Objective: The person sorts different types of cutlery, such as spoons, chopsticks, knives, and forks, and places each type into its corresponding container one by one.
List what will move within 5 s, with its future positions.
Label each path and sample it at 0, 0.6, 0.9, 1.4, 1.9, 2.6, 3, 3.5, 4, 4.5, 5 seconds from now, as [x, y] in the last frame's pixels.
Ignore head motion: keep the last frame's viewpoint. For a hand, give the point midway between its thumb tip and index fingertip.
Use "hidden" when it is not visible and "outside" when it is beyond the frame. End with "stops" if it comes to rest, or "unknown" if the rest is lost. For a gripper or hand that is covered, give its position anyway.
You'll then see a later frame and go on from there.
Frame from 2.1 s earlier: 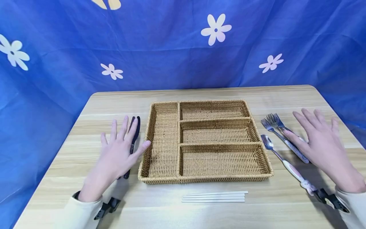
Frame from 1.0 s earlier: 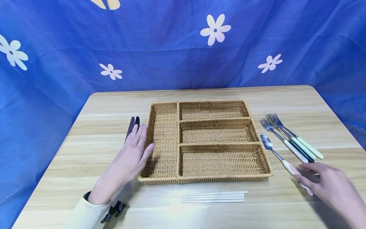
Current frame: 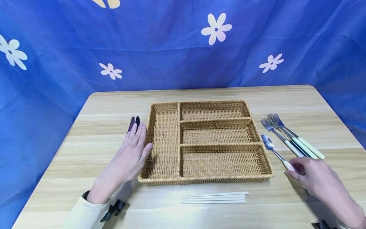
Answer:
spoon with white bunny handle: [287, 163] [287, 164] [287, 164] [290, 159] [294, 146] [276, 123] [255, 113] [235, 106] [226, 107] [216, 98] [208, 109]
right hand: [279, 171] [281, 169] [284, 171] [286, 164] [300, 156] [279, 128] [256, 118] [237, 109] [226, 109] [217, 102] [208, 113]

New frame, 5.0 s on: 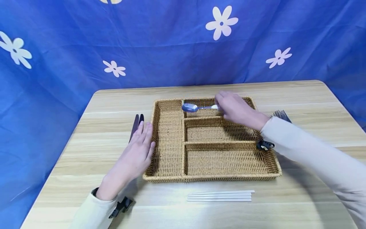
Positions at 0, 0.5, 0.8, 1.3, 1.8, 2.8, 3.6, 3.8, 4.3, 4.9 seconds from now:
fork with white handle: [292, 138] [292, 138] [292, 138] [292, 138] [292, 138] [292, 138] [291, 138] [292, 139] [290, 139] [290, 130]
right hand: [213, 110] [215, 110] [216, 107] [220, 102] [250, 87] [299, 129] [291, 146] [289, 147] [287, 146] [287, 137]

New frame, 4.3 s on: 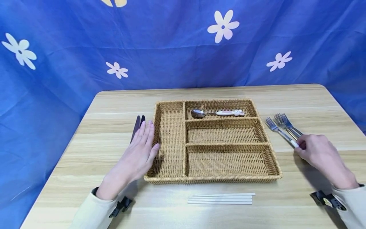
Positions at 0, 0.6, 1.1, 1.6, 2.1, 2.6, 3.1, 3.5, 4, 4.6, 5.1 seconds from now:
fork with white handle: [291, 141] [291, 133] [289, 130] [285, 130] [273, 136] [240, 154] [234, 158] stops
right hand: [288, 149] [288, 139] [286, 135] [282, 134] [270, 139] [237, 154] [234, 160] stops

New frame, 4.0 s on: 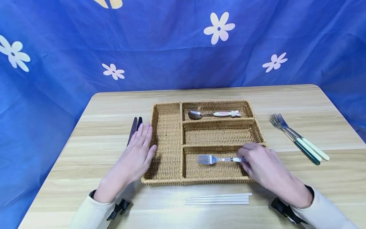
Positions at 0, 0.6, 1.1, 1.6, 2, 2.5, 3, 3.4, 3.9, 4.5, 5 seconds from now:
fork with dark green handle: [295, 141] [295, 141] [295, 141] [295, 141] [295, 141] [295, 141] [295, 141] [294, 142] [291, 142] [289, 134] [286, 133]
right hand: [231, 161] [231, 162] [231, 162] [232, 163] [227, 160] [253, 139] [299, 154] [294, 155] [292, 153] [293, 146] [290, 141]

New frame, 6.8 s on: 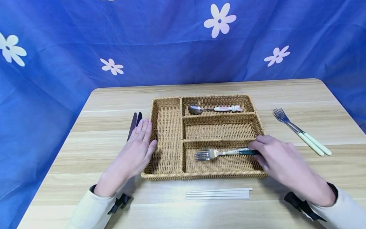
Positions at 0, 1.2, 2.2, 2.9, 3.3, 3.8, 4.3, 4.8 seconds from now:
fork with dark green handle: [233, 153] [225, 156] stops
right hand: [244, 154] [232, 159] [272, 139] [292, 142] [296, 142] [304, 143] [299, 147] [297, 146]

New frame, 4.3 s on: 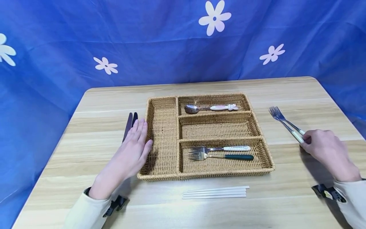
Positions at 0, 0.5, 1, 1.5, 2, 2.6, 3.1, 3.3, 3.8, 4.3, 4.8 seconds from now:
fork with pale green handle: [293, 133] [288, 132] [287, 135] [286, 130] [281, 127] [260, 132] [235, 145] [231, 152] [226, 159] [224, 163] [223, 161]
right hand: [295, 145] [293, 144] [289, 145] [289, 142] [285, 137] [264, 140] [240, 149] [236, 155] [232, 159] [233, 167] [234, 162]

